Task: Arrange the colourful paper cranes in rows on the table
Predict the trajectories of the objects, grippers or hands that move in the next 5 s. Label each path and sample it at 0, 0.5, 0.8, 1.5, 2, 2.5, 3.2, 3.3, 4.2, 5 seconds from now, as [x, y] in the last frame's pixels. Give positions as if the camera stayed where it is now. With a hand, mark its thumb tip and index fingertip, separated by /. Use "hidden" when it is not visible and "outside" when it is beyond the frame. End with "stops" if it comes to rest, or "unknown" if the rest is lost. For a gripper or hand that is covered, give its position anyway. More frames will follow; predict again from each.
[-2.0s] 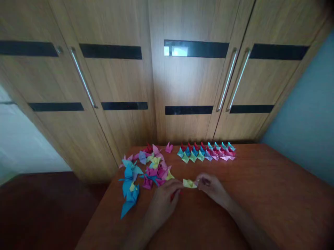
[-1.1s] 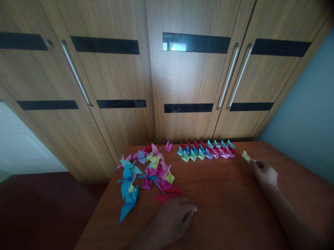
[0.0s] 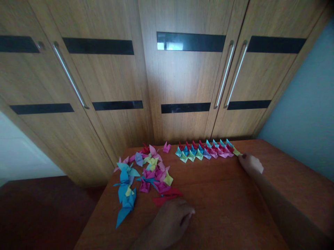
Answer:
magenta paper crane: [162, 187] [162, 187] [162, 187] [162, 187] [163, 188] [173, 184] [185, 194] [186, 194] [233, 163] [238, 163]
left hand: [188, 215]/[196, 221] [188, 215]/[195, 221] [188, 215]/[195, 221] [160, 183]/[166, 176] [153, 186]/[158, 182] [163, 182]/[166, 182] [176, 193]/[182, 192] [176, 193]/[182, 192] [184, 210]/[193, 210] [184, 210]/[192, 211]
right hand: [239, 156]/[242, 156] [238, 156]/[242, 156] [241, 157]/[246, 156] [205, 172]/[204, 174] [205, 173]/[204, 174] [203, 175]/[202, 177] [192, 192]/[192, 194] [192, 191]/[192, 194] [240, 168]/[241, 170] [243, 168]/[245, 170]

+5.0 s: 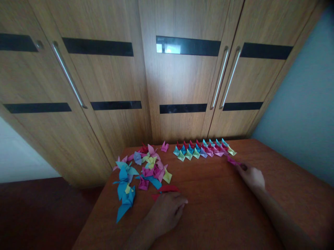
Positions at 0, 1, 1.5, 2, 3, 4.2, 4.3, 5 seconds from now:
magenta paper crane: [232, 161] [214, 160] [237, 157] [232, 157] stops
magenta paper crane: [144, 184] [144, 184] [144, 184] [144, 184] hidden [172, 171] [180, 171] [205, 162]
left hand: [182, 205]/[190, 206] [181, 206]/[189, 207] [181, 207]/[188, 208] [181, 206]/[188, 207] [161, 181]/[166, 178] [163, 175]/[166, 168] [171, 174]/[176, 170] [179, 185]/[184, 174]
right hand: [237, 165]/[239, 167] [219, 167]/[220, 167] [240, 163]/[242, 165] [234, 160]/[236, 161] [203, 168]/[203, 171] [200, 171]/[200, 175] [200, 173]/[198, 174] [212, 167]/[210, 168]

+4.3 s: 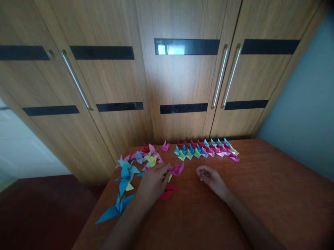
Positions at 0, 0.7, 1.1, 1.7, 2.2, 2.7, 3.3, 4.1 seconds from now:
magenta paper crane: [177, 170] [204, 162] [231, 160] [229, 158] stops
left hand: [169, 173]/[174, 170] [177, 184]/[183, 173] [181, 191]/[189, 187] [183, 195]/[190, 192] [182, 194]/[189, 192] [157, 172]/[162, 166] [145, 176]/[151, 164] [146, 169]/[152, 165]
right hand: [199, 173]/[197, 174] [212, 167]/[210, 168] [235, 166]/[236, 167] [231, 162]/[234, 163] [230, 161]/[235, 163] [204, 168]/[206, 172] [203, 170]/[205, 174] [203, 170]/[205, 175]

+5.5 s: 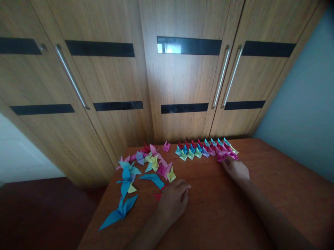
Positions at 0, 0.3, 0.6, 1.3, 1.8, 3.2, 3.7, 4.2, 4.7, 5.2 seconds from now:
magenta paper crane: [163, 171] [163, 171] [163, 171] [163, 171] [164, 170] [211, 161] [214, 159] stops
left hand: [185, 192]/[192, 189] [184, 192]/[192, 189] [185, 193]/[192, 191] [163, 174]/[163, 170] [160, 173]/[162, 172] [176, 182]/[183, 178] [180, 189]/[189, 184] [179, 188]/[187, 183] [177, 185]/[183, 181] [171, 183]/[172, 178]
right hand: [223, 161]/[226, 163] [222, 160]/[224, 162] [221, 160]/[224, 161] [200, 169]/[202, 173] [200, 171]/[201, 174] [215, 164]/[214, 165] [217, 165]/[218, 167] [216, 163]/[218, 162] [215, 163]/[218, 166] [203, 171]/[205, 175]

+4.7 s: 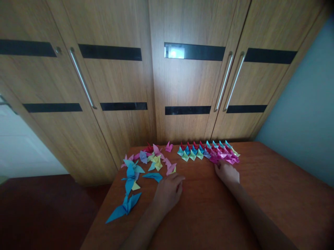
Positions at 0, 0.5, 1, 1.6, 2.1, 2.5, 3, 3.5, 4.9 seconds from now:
yellow paper crane: [174, 171] [174, 171] [176, 176] [177, 173] [178, 172] [179, 173] [205, 162] hidden [206, 159]
left hand: [179, 183]/[186, 180] [173, 181]/[175, 177] [174, 182]/[177, 181] [173, 182]/[176, 184] [174, 181]/[177, 184] [176, 180]/[179, 182] [204, 168]/[205, 170] [210, 162]/[210, 164] [162, 168]/[161, 166]
right hand: [216, 165]/[219, 167] [205, 172]/[206, 176] [205, 175]/[207, 179] [205, 175]/[208, 179] [205, 174]/[208, 179] [206, 175]/[207, 178] [216, 170]/[217, 174] [216, 169]/[217, 173] [207, 174]/[207, 178]

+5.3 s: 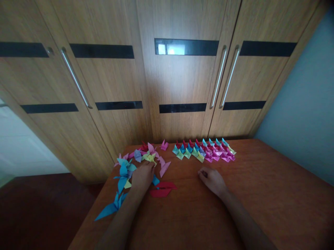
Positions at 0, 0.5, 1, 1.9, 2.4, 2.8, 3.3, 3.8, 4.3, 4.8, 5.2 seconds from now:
yellow paper crane: [153, 162] [186, 159] [193, 157] stops
yellow paper crane: [149, 158] [149, 158] [149, 158] [149, 158] [149, 158] [150, 158] [160, 155] [188, 165] [187, 160] stops
left hand: [153, 167]/[154, 168] [184, 165]/[187, 165] [196, 161]/[195, 164] [184, 159]/[185, 157] [146, 156]/[147, 155] [145, 157]/[147, 157] [155, 155]/[156, 156] [185, 168]/[184, 170] [187, 164]/[186, 165] [186, 162]/[186, 162] [176, 159]/[172, 154]

